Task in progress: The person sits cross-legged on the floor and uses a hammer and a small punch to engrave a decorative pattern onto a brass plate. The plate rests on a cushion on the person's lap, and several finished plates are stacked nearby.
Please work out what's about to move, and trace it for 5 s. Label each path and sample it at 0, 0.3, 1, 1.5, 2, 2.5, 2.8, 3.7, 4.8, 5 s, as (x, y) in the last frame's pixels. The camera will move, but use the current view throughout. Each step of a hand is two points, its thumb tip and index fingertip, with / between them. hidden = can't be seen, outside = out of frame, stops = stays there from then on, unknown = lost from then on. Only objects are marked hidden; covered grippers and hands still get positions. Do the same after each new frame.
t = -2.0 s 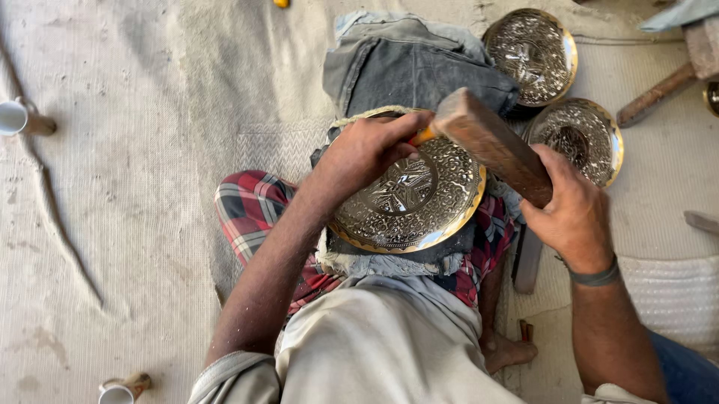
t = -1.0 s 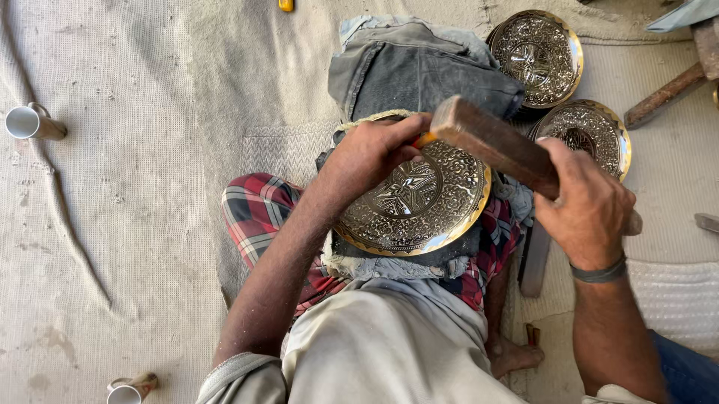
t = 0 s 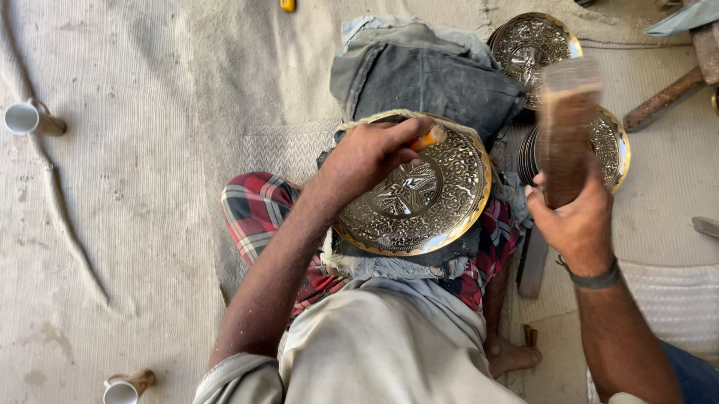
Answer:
wooden bat-shaped mallet: (566, 140) (579, 153) (575, 153) (617, 151) (495, 144) (500, 110) (539, 123) (570, 165) (559, 129) (539, 165)
small yellow-handled punch: (427, 139) (431, 137) (430, 139) (428, 136) (369, 134) (388, 126) (407, 130) (435, 135) (425, 132) (425, 135)
left hand: (423, 158)/(432, 124) (424, 158)/(436, 123) (421, 159)/(431, 125) (417, 157)/(431, 123) (391, 149)/(371, 118) (399, 150)/(384, 116) (409, 154)/(408, 116) (425, 150)/(439, 120) (421, 158)/(425, 119) (421, 158)/(425, 117)
right hand: (531, 182)/(561, 149) (539, 179)/(556, 156) (533, 183)/(562, 155) (522, 196)/(559, 165) (513, 178)/(531, 128) (547, 143)/(539, 73) (560, 169)/(563, 112) (534, 198)/(568, 165) (556, 178)/(584, 132) (555, 190)/(584, 139)

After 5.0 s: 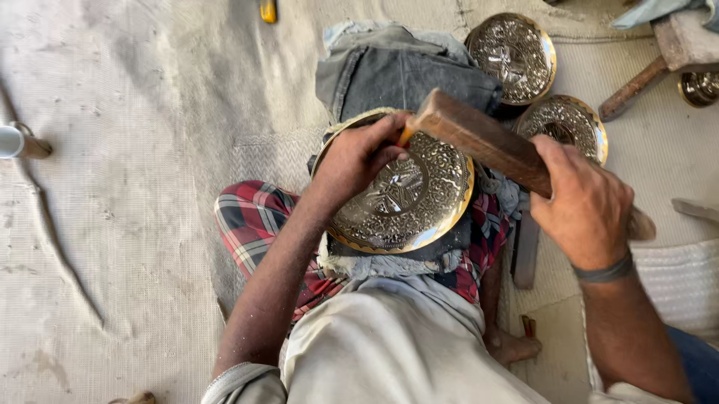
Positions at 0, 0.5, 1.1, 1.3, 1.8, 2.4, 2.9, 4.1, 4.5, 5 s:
wooden bat-shaped mallet: (517, 155) (580, 99) (518, 145) (517, 149) (515, 150) (592, 114) (579, 123) (502, 113) (505, 125) (500, 107)
small yellow-handled punch: (406, 134) (409, 128) (403, 136) (410, 138) (408, 137) (413, 137) (414, 138) hidden hidden (378, 133)
left hand: (404, 156)/(405, 116) (408, 156)/(404, 114) (406, 158)/(406, 114) (408, 162)/(409, 118) (410, 158)/(409, 117) (413, 163)/(412, 123) (413, 166)/(411, 124) (384, 154)/(369, 129) (386, 154)/(369, 124) (392, 156)/(372, 123)
right hand: (534, 177)/(556, 127) (538, 150)/(566, 118) (546, 165)/(542, 130) (537, 167)/(539, 127) (539, 182)/(540, 136) (527, 175)/(550, 149) (523, 180)/(543, 153) (537, 104)/(506, 72) (549, 136)/(516, 85) (537, 148)/(537, 80)

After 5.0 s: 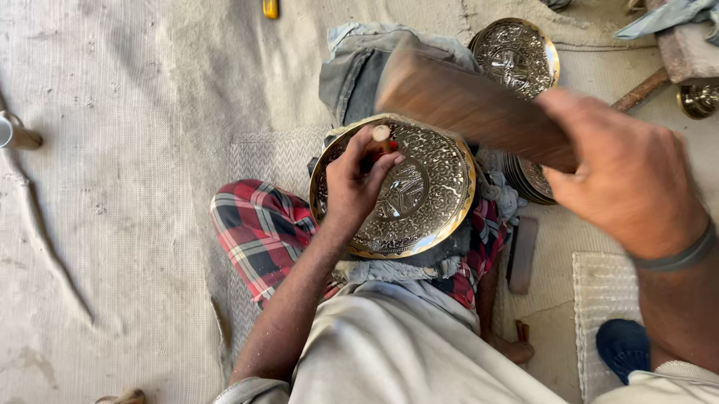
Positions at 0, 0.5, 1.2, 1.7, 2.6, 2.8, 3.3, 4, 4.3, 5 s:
wooden bat-shaped mallet: (506, 118) (518, 146) (510, 146) (499, 159) (484, 131) (482, 129) (456, 133) (449, 124) (472, 149) (473, 161)
small yellow-handled punch: (382, 138) (388, 142) (397, 148) (372, 138) (366, 147) (365, 148) (361, 150) (355, 153) (345, 155) (320, 161)
left hand: (395, 161)/(376, 128) (396, 163)/(387, 133) (403, 170)/(393, 135) (382, 158)/(372, 126) (380, 161)/(365, 135) (374, 160)/(361, 133) (371, 161)/(358, 149) (374, 167)/(360, 149) (376, 170)/(361, 156) (376, 173)/(376, 169)
right hand: (541, 160)/(544, 93) (548, 162)/(527, 110) (525, 197)/(555, 134) (523, 191)/(527, 140) (534, 122)/(488, 81) (539, 118)/(494, 85) (514, 143)/(483, 94) (502, 153)/(489, 93) (519, 123)/(478, 92) (505, 178)/(468, 120)

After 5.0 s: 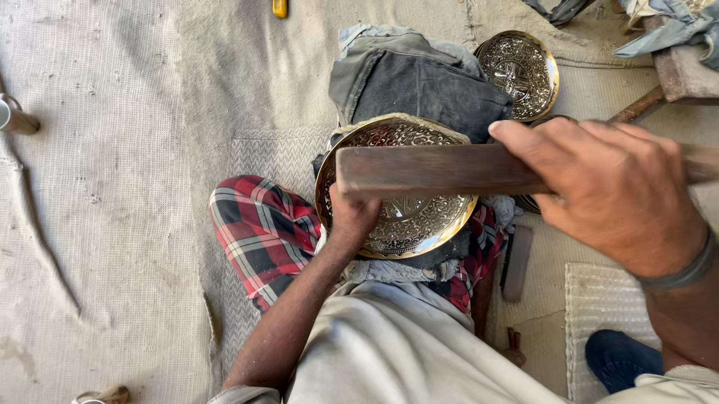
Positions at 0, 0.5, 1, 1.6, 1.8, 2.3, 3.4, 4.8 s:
wooden bat-shaped mallet: (506, 168) (519, 152) (511, 312) hidden hidden hidden (560, 324) (560, 324)
small yellow-handled punch: (333, 161) (315, 164) (287, 244) hidden hidden hidden (420, 171) (423, 154)
engraved brass plate: (398, 200) (398, 200) (383, 210) (324, 325) (333, 305) (430, 249) (472, 215) (479, 212)
thin beige rope: (393, 116) (393, 116) (393, 116) (393, 116) (393, 116) (393, 116) (393, 116) (559, 172)
left hand: (385, 177)/(385, 172) (342, 173)/(323, 155) (297, 252)/(294, 238) (278, 305)/(275, 293) (293, 289)/(287, 279) (345, 252)/(341, 237) (421, 181)/(415, 164) (432, 158)/(424, 149)
right hand: (523, 188)/(496, 129) (544, 192)/(545, 139) (504, 262)/(511, 241) (502, 317)/(511, 307) (494, 317)/(503, 310) (520, 307)/(538, 299) (527, 200)/(533, 176) (510, 161)/(496, 157)

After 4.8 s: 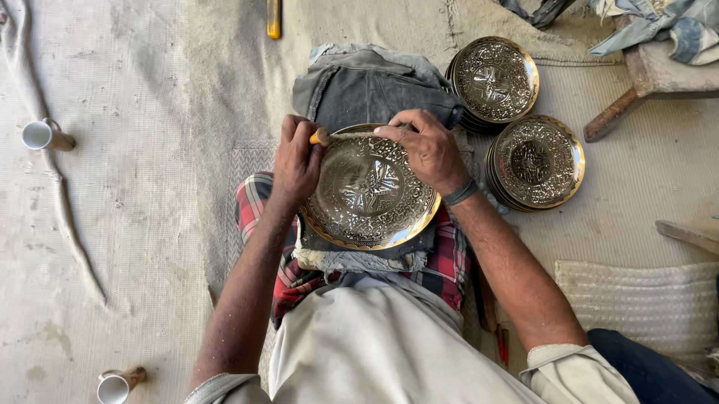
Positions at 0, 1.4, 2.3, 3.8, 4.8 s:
wooden bat-shaped mallet: (483, 294) (496, 276) (441, 153) (420, 138) (464, 161)
small yellow-handled punch: (318, 137) (343, 157) hidden (358, 143) (365, 143)
thin beige rope: (357, 135) (330, 122) stops
left hand: (327, 140)/(318, 132) (361, 169)/(345, 146) (370, 154)/(353, 136) (369, 151)/(341, 128) (378, 152)/(364, 128)
right hand: (404, 137)/(380, 133) (485, 271)/(498, 260) (466, 155)/(459, 109) (463, 147)/(441, 96) (499, 166)/(477, 125)

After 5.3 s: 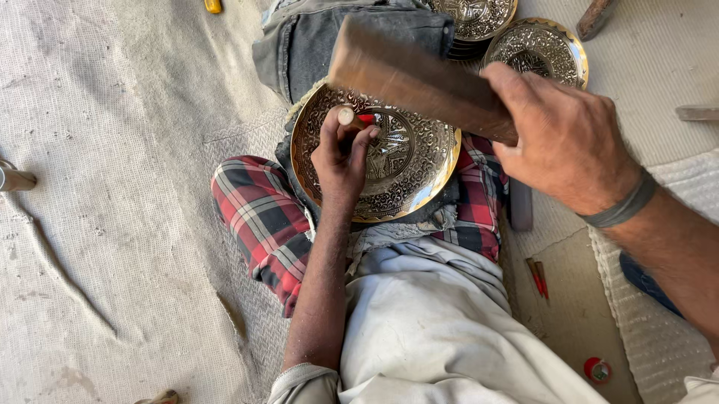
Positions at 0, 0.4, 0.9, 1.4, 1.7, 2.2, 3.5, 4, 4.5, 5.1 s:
wooden bat-shaped mallet: (449, 95) (482, 91) (456, 94) (443, 92) (484, 105) (451, 106) (492, 57) (492, 105) (498, 112) (457, 74)
left hand: (367, 132)/(343, 109) (369, 125)/(346, 106) (367, 124)/(342, 101) (369, 126)/(348, 102) (370, 126)/(348, 100) (375, 128)/(358, 102) (374, 130)/(349, 102) (376, 129)/(354, 100) (379, 132)/(363, 109) (379, 132)/(356, 100)
right hand: (501, 131)/(488, 70) (495, 94)/(470, 49) (477, 109)/(454, 59) (485, 126)/(468, 64) (507, 119)/(479, 69) (504, 135)/(487, 75) (492, 122)/(495, 46) (510, 119)/(482, 59) (502, 124)/(486, 65) (498, 125)/(495, 54)

